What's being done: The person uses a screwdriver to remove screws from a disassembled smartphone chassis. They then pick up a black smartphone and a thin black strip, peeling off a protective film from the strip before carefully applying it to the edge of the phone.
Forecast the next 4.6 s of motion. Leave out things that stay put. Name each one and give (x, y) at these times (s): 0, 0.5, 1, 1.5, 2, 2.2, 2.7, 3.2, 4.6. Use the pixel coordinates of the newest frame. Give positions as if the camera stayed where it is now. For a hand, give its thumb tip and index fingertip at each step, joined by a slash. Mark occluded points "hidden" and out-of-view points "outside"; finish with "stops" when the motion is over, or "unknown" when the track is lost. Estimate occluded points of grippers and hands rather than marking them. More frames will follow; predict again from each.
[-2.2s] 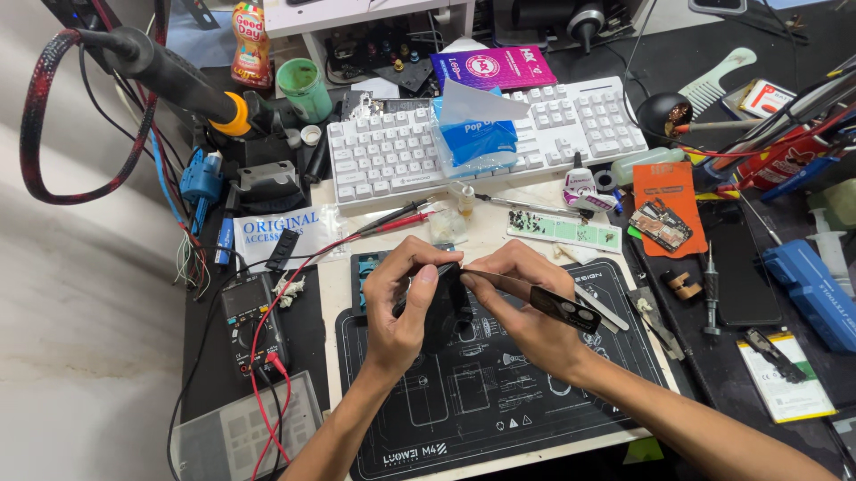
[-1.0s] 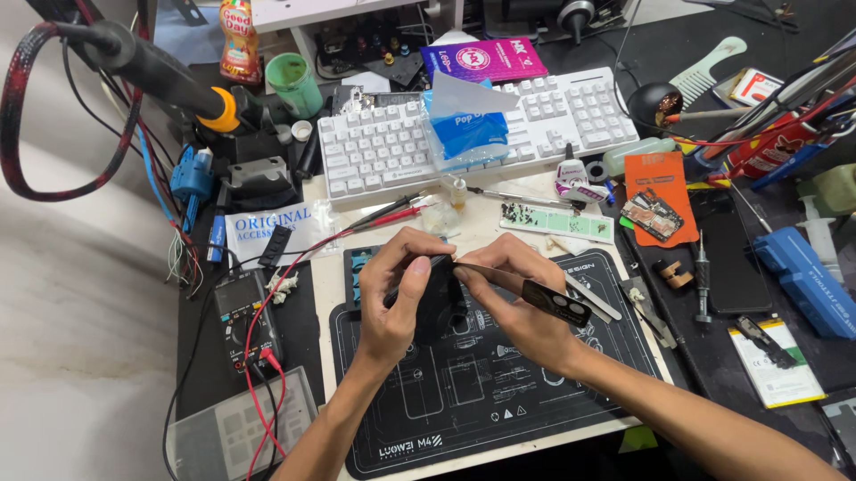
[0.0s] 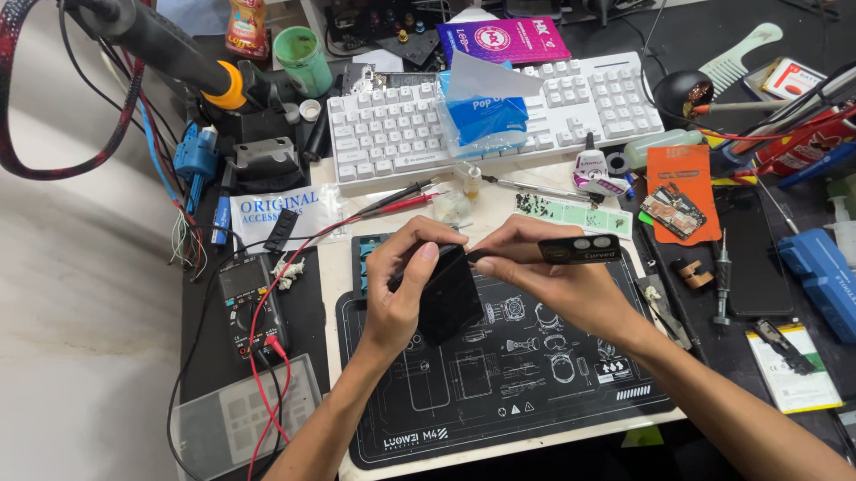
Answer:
thin black strip tool labelled Curved: (551, 250) (554, 267) (548, 271) (549, 274) (549, 277) (549, 277) (550, 295) (559, 269) (535, 320)
left hand: (431, 249)/(458, 248) (425, 242)/(455, 241) (434, 251)/(459, 246) (435, 254)/(460, 248) (436, 256)/(461, 251) (438, 257)/(460, 252) (441, 259)/(462, 253) (442, 262)/(465, 254) (418, 239)/(445, 237)
right hand: (487, 271)/(480, 254) (487, 262)/(489, 256) (482, 262)/(483, 253) (482, 263)/(485, 255) (483, 266)/(486, 259) (480, 267)/(486, 260) (483, 275)/(483, 267) (496, 278)/(494, 271) (480, 301)/(485, 299)

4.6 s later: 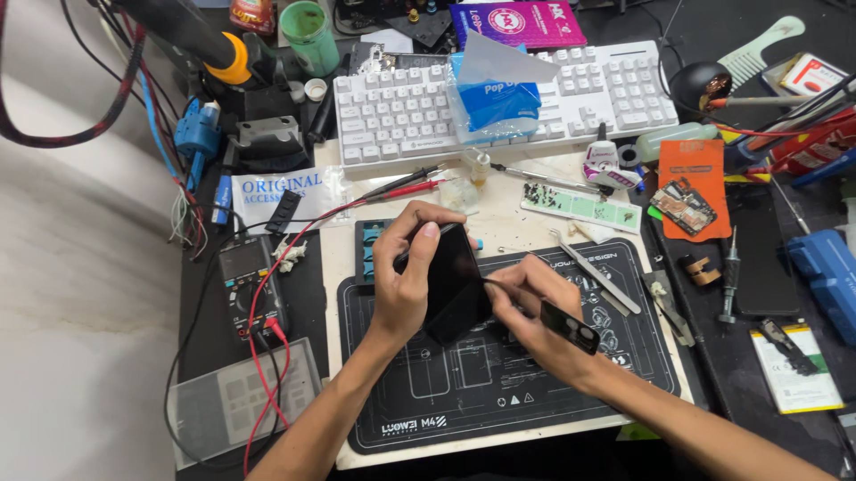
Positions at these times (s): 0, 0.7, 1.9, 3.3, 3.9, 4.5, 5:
black smartphone: (453, 282) (465, 284) (471, 291) (469, 293) (471, 289) stops
thin black strip tool labelled Curved: (547, 313) (577, 280) (561, 291) (565, 277) (570, 299) (572, 299) (567, 304)
left hand: (435, 224)/(462, 225) (445, 231)/(470, 229) (458, 247)/(475, 242) (454, 247)/(480, 246) stops
right hand: (492, 291)/(497, 289) (511, 263)/(514, 255) (497, 268)/(501, 258) (504, 273)/(509, 266) (507, 276)/(508, 269) stops

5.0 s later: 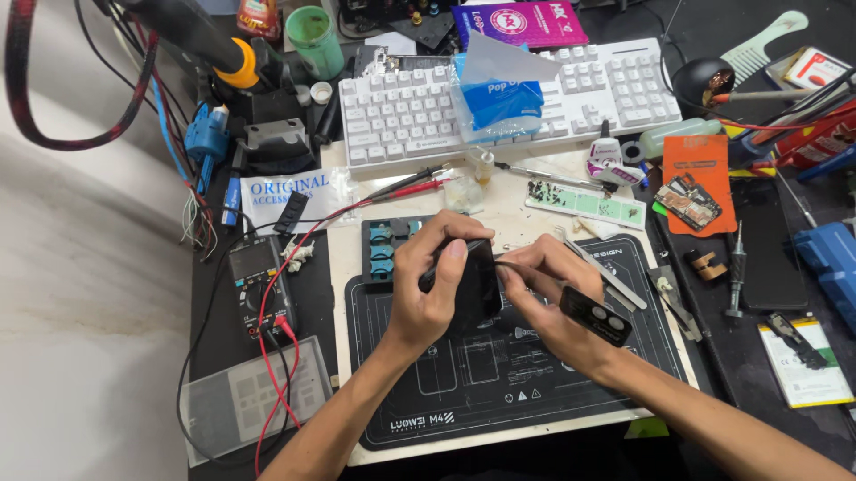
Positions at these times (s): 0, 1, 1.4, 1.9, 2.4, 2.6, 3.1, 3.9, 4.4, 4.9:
thin black strip tool labelled Curved: (566, 298) (567, 302) (576, 276) (578, 275) (576, 269) (580, 275) (581, 277) (565, 324) (546, 307) (590, 281)
right hand: (504, 272)/(506, 269) (518, 305)/(525, 292) (509, 256)/(513, 240) (508, 259)/(510, 245) (506, 258)/(506, 243) (510, 256)/(510, 242) (509, 260)/(510, 245) (511, 307)/(514, 305) (512, 319)/(514, 304) (515, 265)/(515, 251)

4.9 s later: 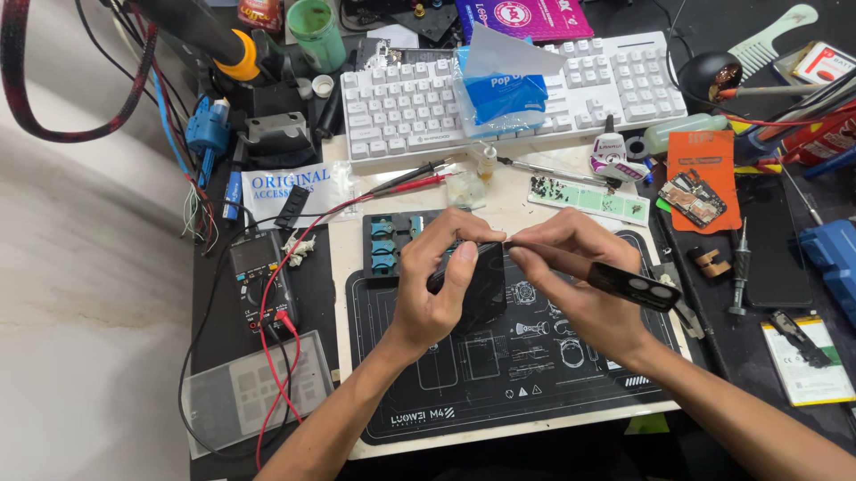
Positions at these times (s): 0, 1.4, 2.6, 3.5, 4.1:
black smartphone: (481, 287) (478, 289) (473, 308) (475, 318) (476, 326)
left hand: (468, 247)/(494, 240) (469, 251)/(492, 245) (464, 255)/(498, 264) (462, 255)/(497, 269) (462, 258)/(498, 275)
right hand: (520, 258)/(520, 243) (515, 270)/(514, 260) (521, 290)/(518, 278) (518, 295)/(520, 290) (517, 305)/(514, 294)

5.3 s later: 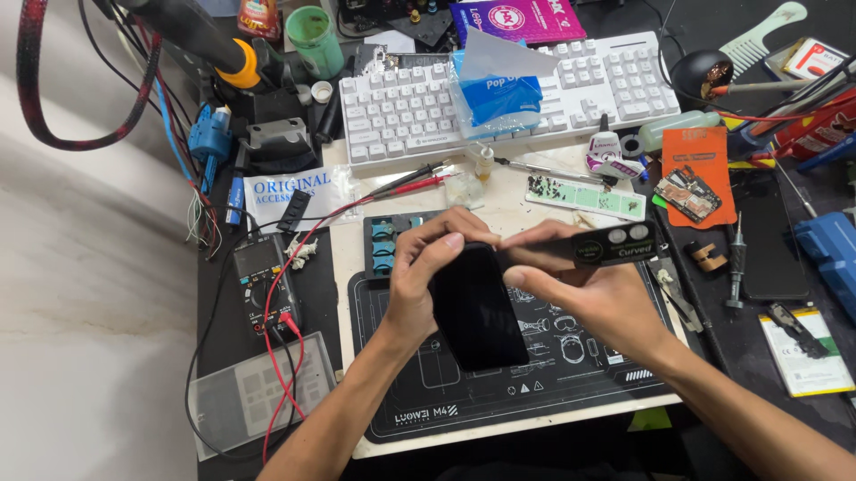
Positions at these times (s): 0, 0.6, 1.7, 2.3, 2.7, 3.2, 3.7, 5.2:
black smartphone: (475, 307) (478, 305) (478, 307) (479, 311) (482, 311) (488, 318) (487, 320) (475, 282)
thin black strip tool labelled Curved: (580, 249) (562, 250) (592, 280) (591, 296) (593, 300) (592, 313) (584, 320) (568, 264)
left hand: (455, 243)/(488, 252) (470, 252)/(499, 257) (430, 254)/(513, 286) (430, 255)/(518, 293) (432, 258)/(517, 296) (457, 272)/(510, 303) (468, 276)/(510, 304) (502, 270)/(515, 250)
right hand: (514, 279)/(509, 256) (514, 277)/(518, 269) (545, 298)/(535, 276) (547, 310)/(534, 282) (548, 312)/(535, 282) (552, 321)/(533, 293) (558, 331)/(530, 295) (537, 280)/(531, 271)

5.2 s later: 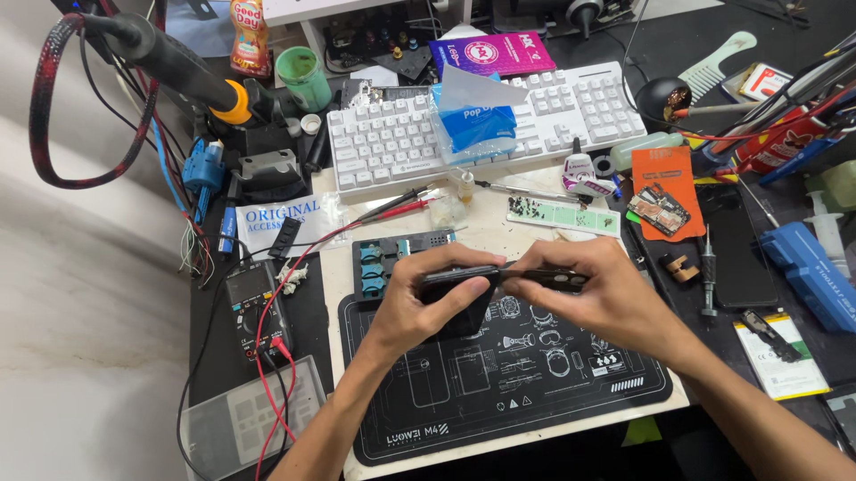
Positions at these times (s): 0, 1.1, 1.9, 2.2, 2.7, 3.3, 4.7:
black smartphone: (457, 299) (448, 302) (465, 304) (469, 314) (495, 292) (492, 252) (483, 272)
thin black strip tool labelled Curved: (546, 278) (512, 334) (524, 324) (534, 314) (605, 312) (580, 285) (579, 291)
left hand: (482, 287)/(495, 266) (467, 295)/(486, 281) (489, 316)/(504, 301) (490, 330)/(510, 305) (507, 321)/(478, 269) (495, 271)/(465, 202) (496, 311)/(508, 224)
right hand: (517, 294)/(511, 286) (492, 337)/(490, 329) (515, 338)/(503, 319) (538, 330)/(531, 310) (573, 300)/(559, 293) (550, 287)/(547, 275) (546, 296)/(548, 285)

